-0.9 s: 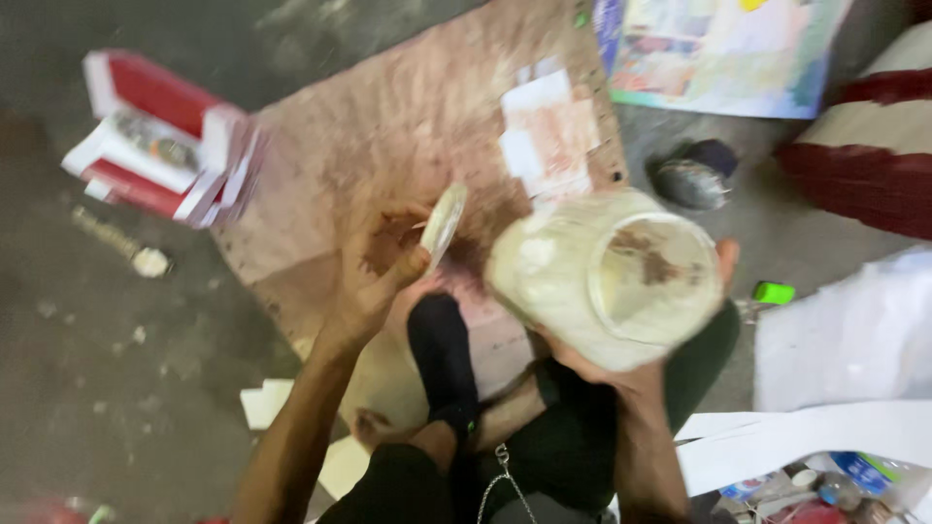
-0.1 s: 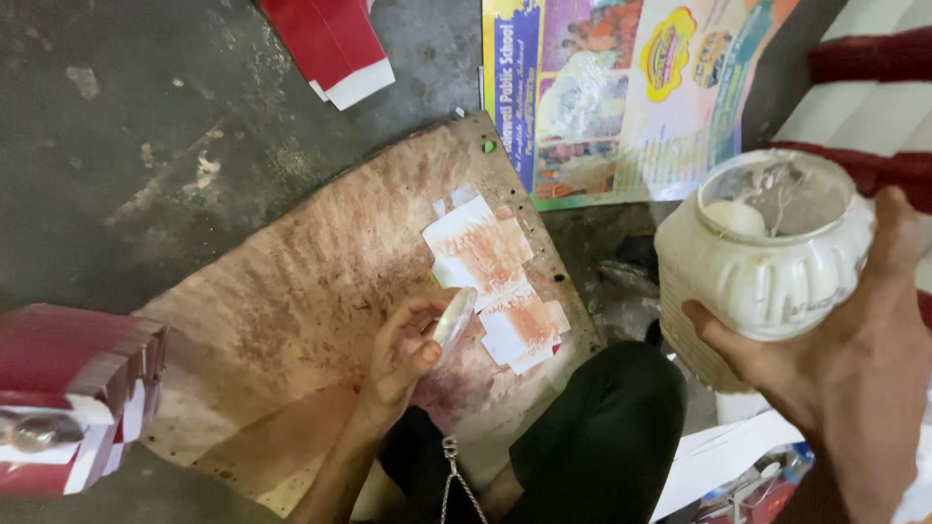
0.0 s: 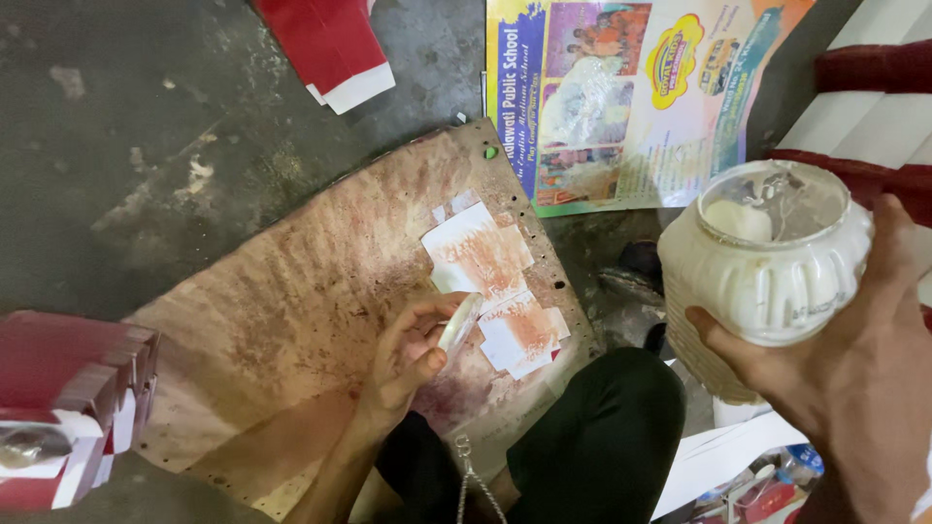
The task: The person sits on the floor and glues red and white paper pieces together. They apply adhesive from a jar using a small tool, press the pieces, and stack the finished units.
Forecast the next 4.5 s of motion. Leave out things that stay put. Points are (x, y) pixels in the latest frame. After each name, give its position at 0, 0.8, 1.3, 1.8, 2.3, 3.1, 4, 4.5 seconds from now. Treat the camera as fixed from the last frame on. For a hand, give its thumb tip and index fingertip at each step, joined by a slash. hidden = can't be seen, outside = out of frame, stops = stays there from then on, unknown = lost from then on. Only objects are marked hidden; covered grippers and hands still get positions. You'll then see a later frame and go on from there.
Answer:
white plastic glue jar: (766, 272) (753, 255) (757, 245) (769, 244) (770, 244) (790, 261) (791, 317) outside
round white jar lid: (460, 329) (449, 324) (446, 321) (445, 322) (451, 324) (528, 374) (780, 205) outside
left hand: (443, 357)/(454, 309) (431, 360)/(441, 303) (432, 358)/(441, 300) (429, 360)/(440, 308) (437, 362)/(445, 306) (515, 405)/(524, 341) (786, 283)/(765, 199) outside
right hand: (711, 324)/(907, 207) (701, 298)/(857, 163) (698, 301)/(748, 215) (714, 303)/(731, 272) (708, 304)/(728, 272) (730, 334)/(753, 295) (719, 334)/(803, 255) (726, 507)/outside

